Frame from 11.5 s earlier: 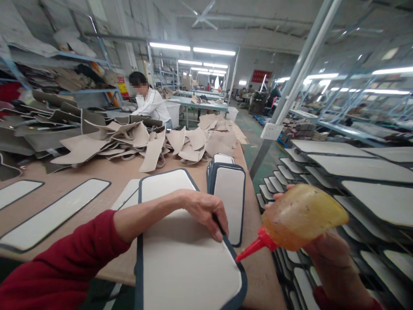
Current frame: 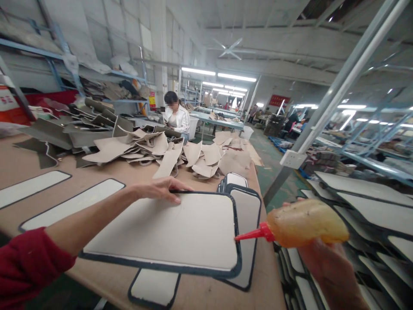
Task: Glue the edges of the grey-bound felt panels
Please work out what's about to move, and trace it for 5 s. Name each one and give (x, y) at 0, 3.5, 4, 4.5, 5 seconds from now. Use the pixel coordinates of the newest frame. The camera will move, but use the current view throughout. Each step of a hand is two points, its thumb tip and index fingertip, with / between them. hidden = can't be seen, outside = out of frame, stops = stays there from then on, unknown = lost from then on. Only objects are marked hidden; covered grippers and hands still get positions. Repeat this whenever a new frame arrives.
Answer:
glue bottle with red nozzle: (303, 224) hidden hidden (333, 266) (288, 224)
large grey-bound felt panel: (171, 231) (204, 225) (210, 220) (207, 210) (208, 234)
left hand: (182, 205)/(195, 194) (213, 194)/(214, 188) (217, 190)/(216, 185) (210, 182)/(206, 174) (219, 196)/(217, 195)

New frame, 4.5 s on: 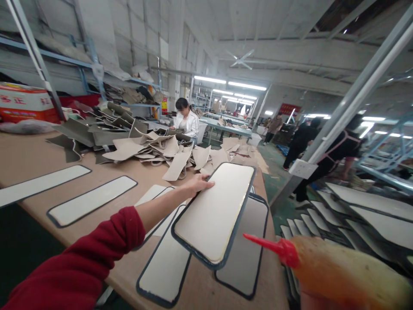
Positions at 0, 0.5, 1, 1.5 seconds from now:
glue bottle with red nozzle: (342, 274) (297, 230) (281, 254) (269, 251)
large grey-bound felt panel: (216, 211) (217, 233) (219, 234) (216, 235)
left hand: (220, 185)/(215, 177) (229, 197)/(227, 197) (224, 207)/(230, 201) (220, 209)/(229, 202)
right hand: (328, 271)/(331, 244) (292, 232)/(316, 219) (280, 259)/(299, 238) (269, 257)/(289, 236)

